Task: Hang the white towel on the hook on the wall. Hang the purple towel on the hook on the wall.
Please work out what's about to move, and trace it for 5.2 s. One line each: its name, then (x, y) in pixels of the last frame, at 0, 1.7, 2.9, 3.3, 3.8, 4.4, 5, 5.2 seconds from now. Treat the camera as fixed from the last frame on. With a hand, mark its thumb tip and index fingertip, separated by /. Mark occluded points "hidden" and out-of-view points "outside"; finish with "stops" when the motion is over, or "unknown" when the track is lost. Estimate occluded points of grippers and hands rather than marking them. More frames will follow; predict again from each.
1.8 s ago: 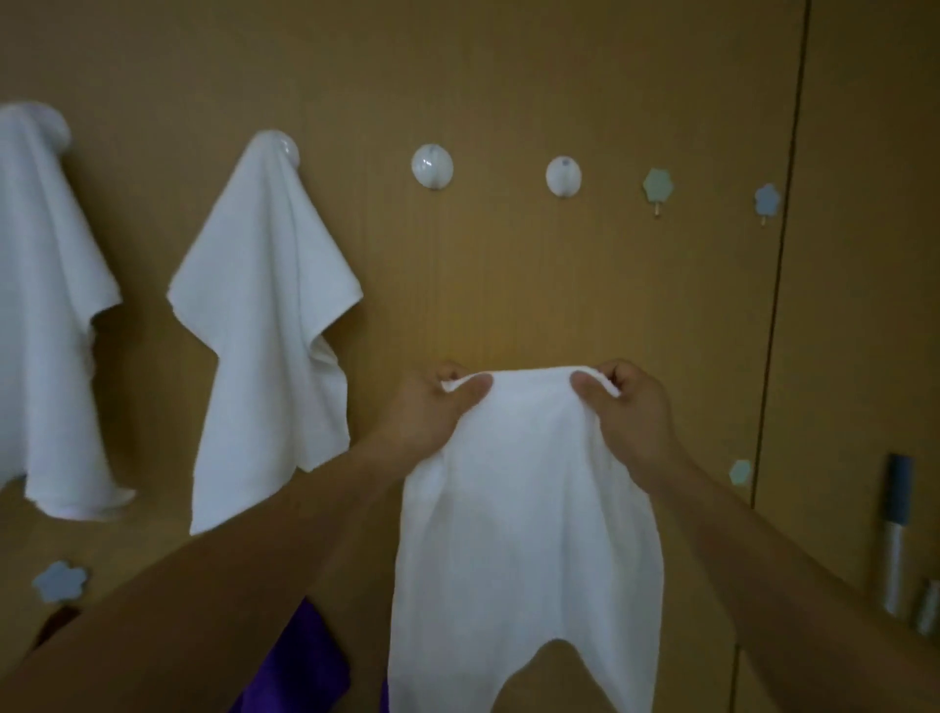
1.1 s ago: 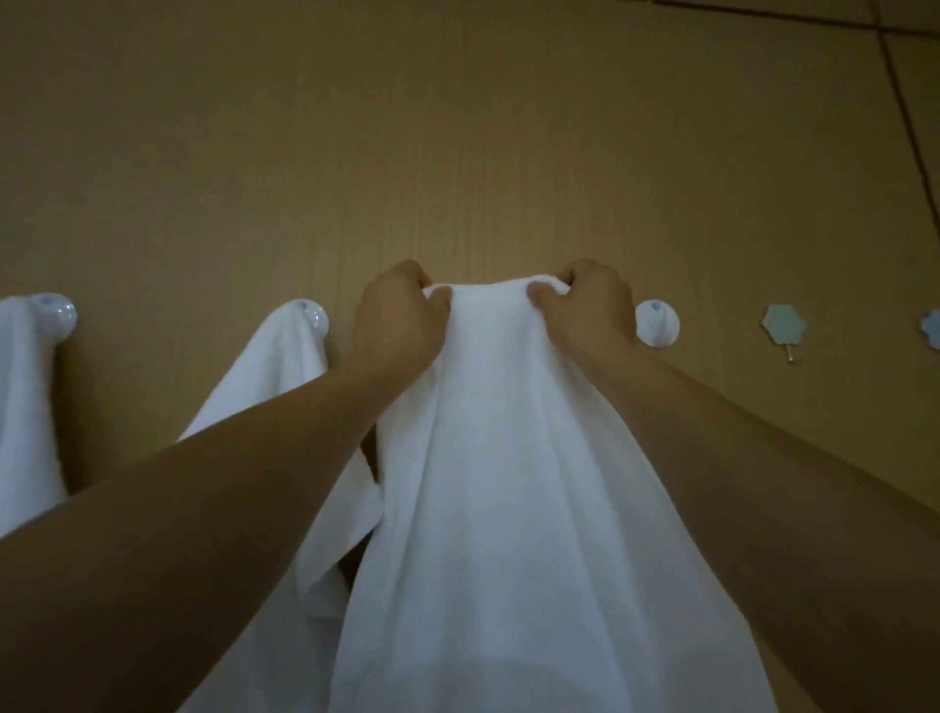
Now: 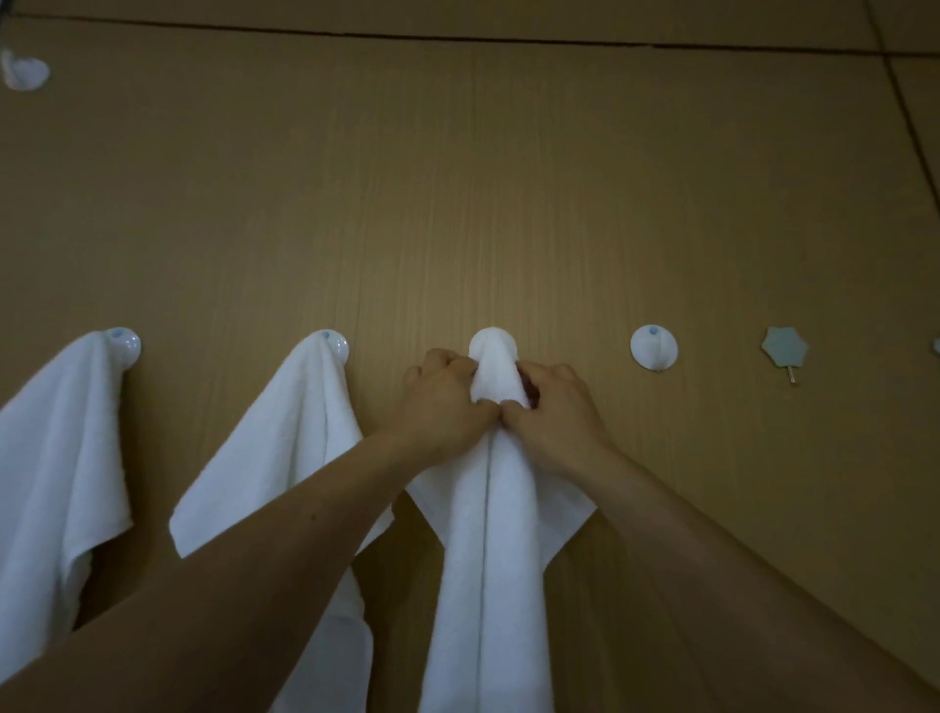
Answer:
white towel: (492, 537) (522, 580) hidden hidden hidden hidden hidden hidden
left hand: (493, 400)/(476, 382) outside unknown
right hand: (501, 398)/(502, 381) outside unknown

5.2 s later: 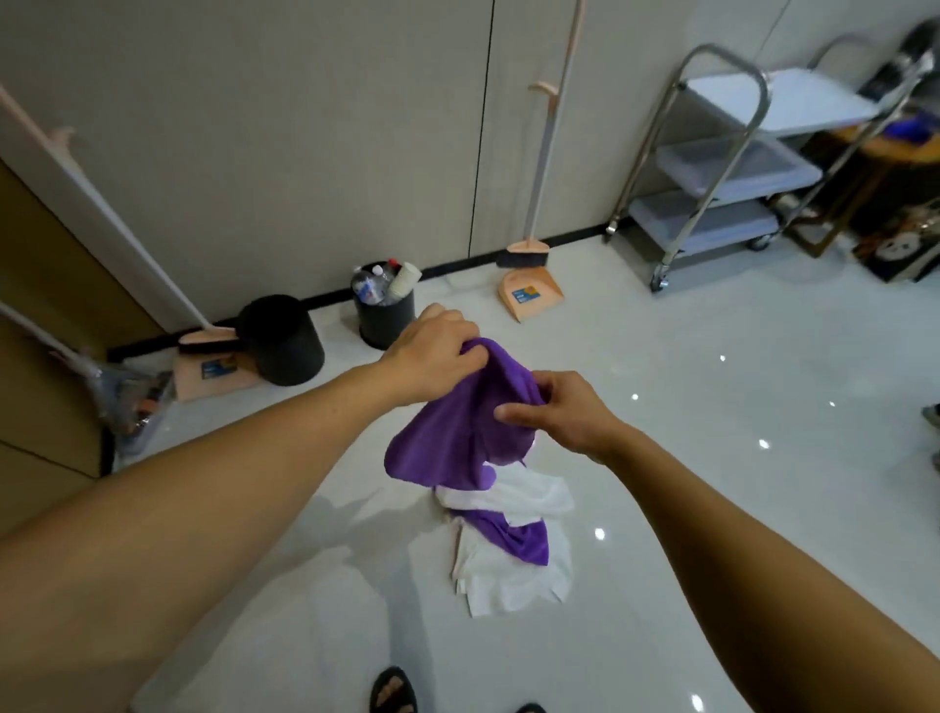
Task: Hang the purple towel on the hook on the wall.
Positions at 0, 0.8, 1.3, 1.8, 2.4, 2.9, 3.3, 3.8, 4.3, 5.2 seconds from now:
purple towel: (463, 423) (420, 399) (381, 278) (394, 278) (432, 220) (428, 236) (438, 239) (387, 267) (379, 261) (299, 268)
left hand: (483, 346)/(464, 361) (371, 67)/(384, 89) (438, 233)/(416, 205) (332, 91)/(338, 68) (272, 39)/(293, 64) (229, 121)/(245, 118) (172, 99)/(127, 105) (136, 93)/(125, 83) (87, 137)/(74, 128) outside
right hand: (497, 409)/(506, 402) (391, 230)/(415, 206) outside (373, 95)/(391, 125) outside outside (580, 1)/(571, 54) (569, 72)/(563, 87) (558, 111)/(560, 112) (419, 90)/(425, 83)

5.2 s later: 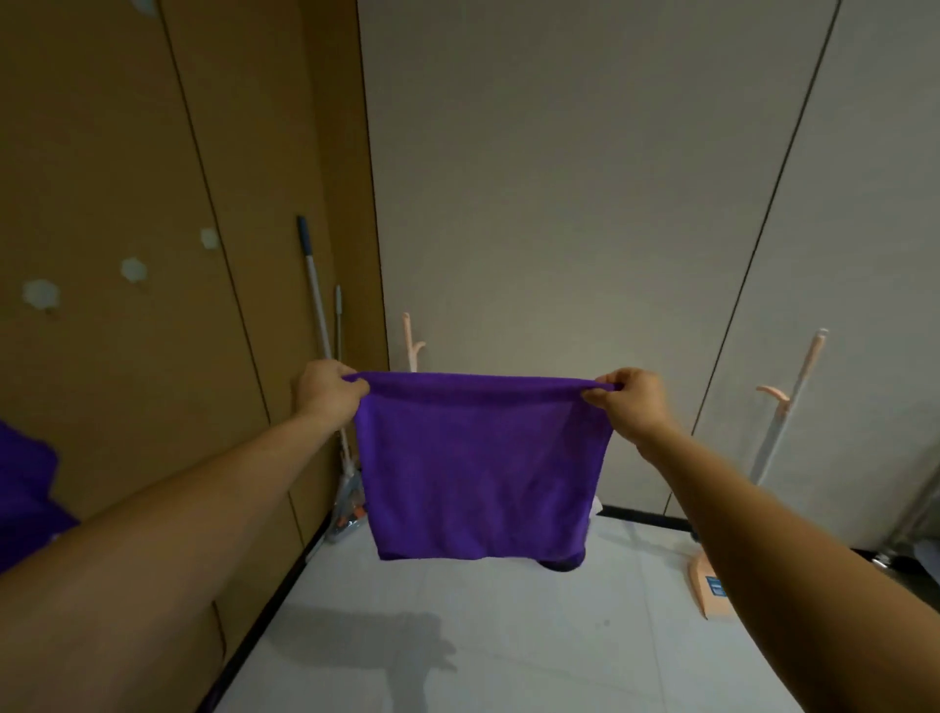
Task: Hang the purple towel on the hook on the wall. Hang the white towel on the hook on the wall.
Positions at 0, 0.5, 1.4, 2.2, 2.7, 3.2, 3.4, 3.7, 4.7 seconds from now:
purple towel: (479, 465) (355, 423) (171, 406) (98, 368) (115, 388) (121, 384) (122, 383) (123, 407) (138, 448)
left hand: (359, 384)/(358, 379) (234, 342)/(223, 350) (95, 330)/(90, 340) outside (61, 354)/(58, 365) (84, 347)/(80, 332) (99, 359)/(87, 347) (93, 392)/(83, 386) (266, 479)/(262, 462)
right hand: (585, 397)/(589, 395) (466, 331)/(464, 318) (184, 323)/(197, 327) (70, 292)/(82, 299) (73, 331)/(98, 338) (98, 349)/(64, 331) (103, 359)/(78, 344) (134, 391)/(111, 387) (301, 465)/(318, 450)

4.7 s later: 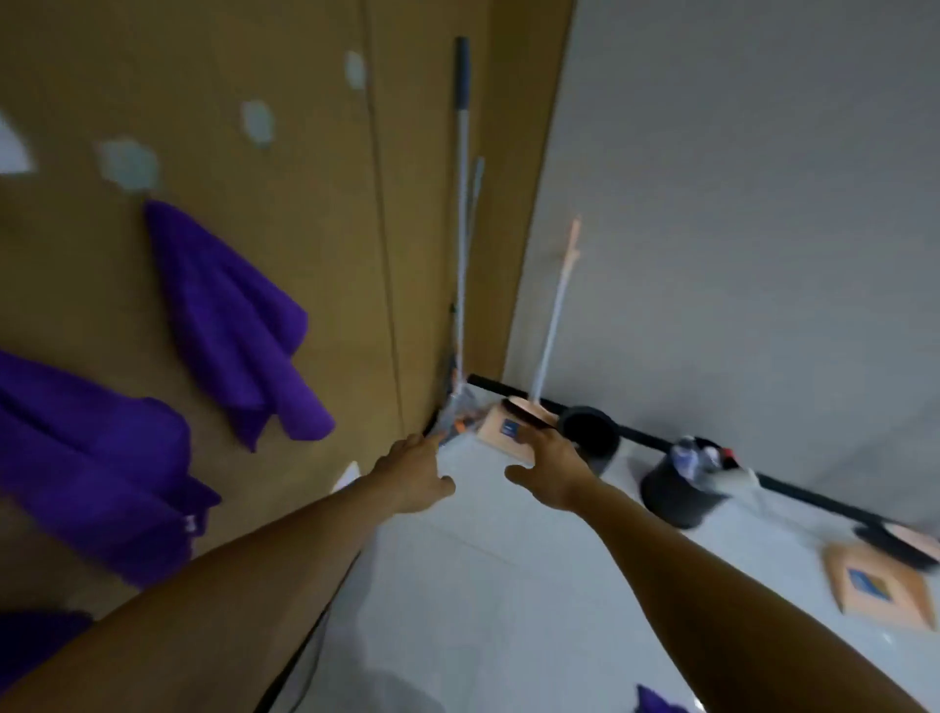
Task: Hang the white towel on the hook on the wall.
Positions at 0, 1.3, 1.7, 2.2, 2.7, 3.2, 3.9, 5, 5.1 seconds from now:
left hand: (453, 481)/(436, 443) outside outside outside outside outside outside (915, 547)/(891, 525) (894, 522)/(837, 494)
right hand: (504, 471)/(515, 440) outside outside outside outside outside outside outside outside

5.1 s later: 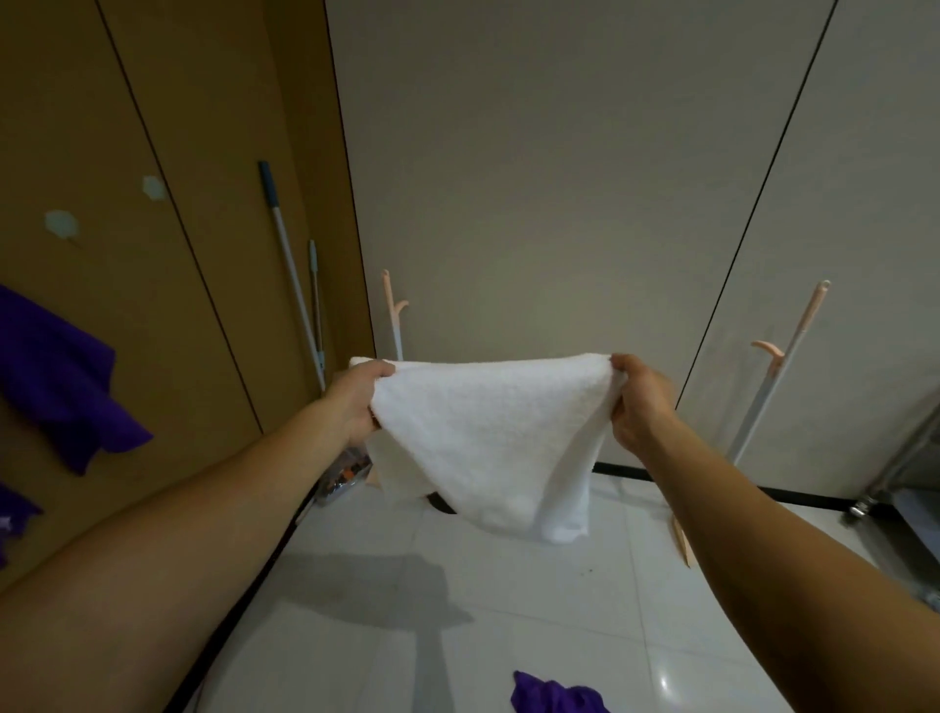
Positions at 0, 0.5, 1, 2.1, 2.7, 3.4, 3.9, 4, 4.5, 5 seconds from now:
white towel: (496, 438) (495, 432) (493, 446) (452, 459) (338, 439) (216, 353) (176, 308) (160, 294) outside outside
left hand: (397, 373)/(393, 374) (366, 349)/(369, 357) (371, 369)/(372, 372) (322, 392)/(323, 397) (241, 396)/(242, 385) (85, 297)/(89, 283) (107, 231)/(77, 241) (73, 214)/(56, 235) outside outside
right hand: (606, 359)/(606, 367) (619, 320)/(618, 330) (619, 364)/(636, 342) (572, 383)/(562, 372) (422, 370)/(433, 367) (267, 267)/(268, 270) (161, 214)/(188, 227) (137, 194)/(167, 203) outside outside

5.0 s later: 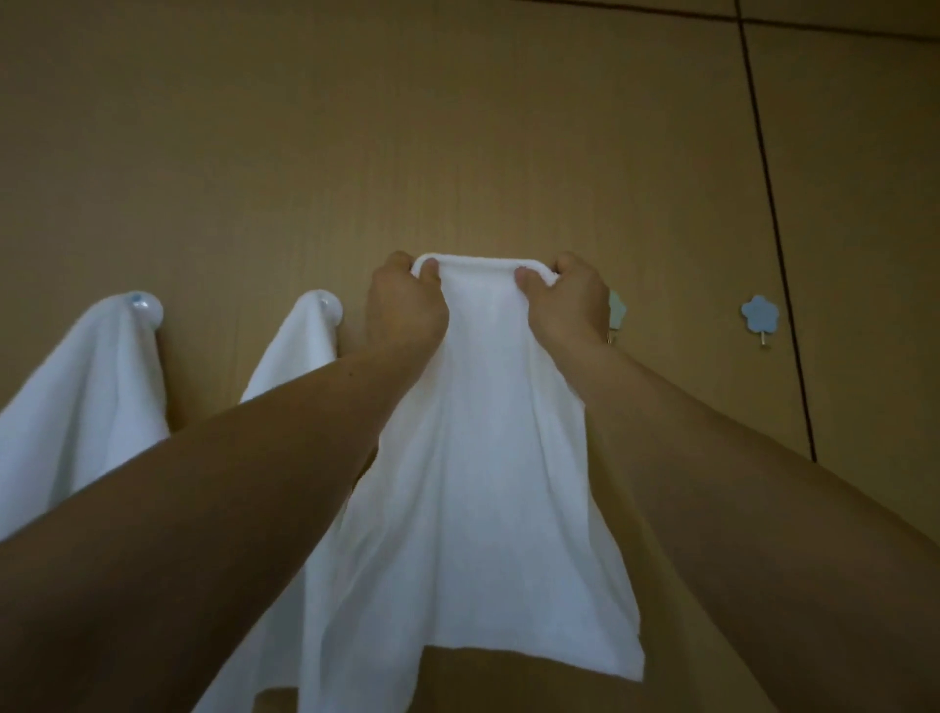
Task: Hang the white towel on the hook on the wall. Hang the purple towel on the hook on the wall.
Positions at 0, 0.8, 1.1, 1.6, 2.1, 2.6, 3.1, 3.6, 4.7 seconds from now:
white towel: (492, 478) (491, 491) (481, 502) (494, 530) (513, 481) (482, 490) (482, 490) hidden hidden
left hand: (424, 255)/(420, 273) (456, 328)/(455, 292) (477, 333)/(464, 361) (471, 356)/(468, 375) (513, 569)/(505, 549) outside unknown
right hand: (528, 265)/(546, 290) (514, 320)/(517, 305) (501, 349)/(499, 364) (488, 355)/(489, 379) (549, 547)/(528, 551) outside unknown

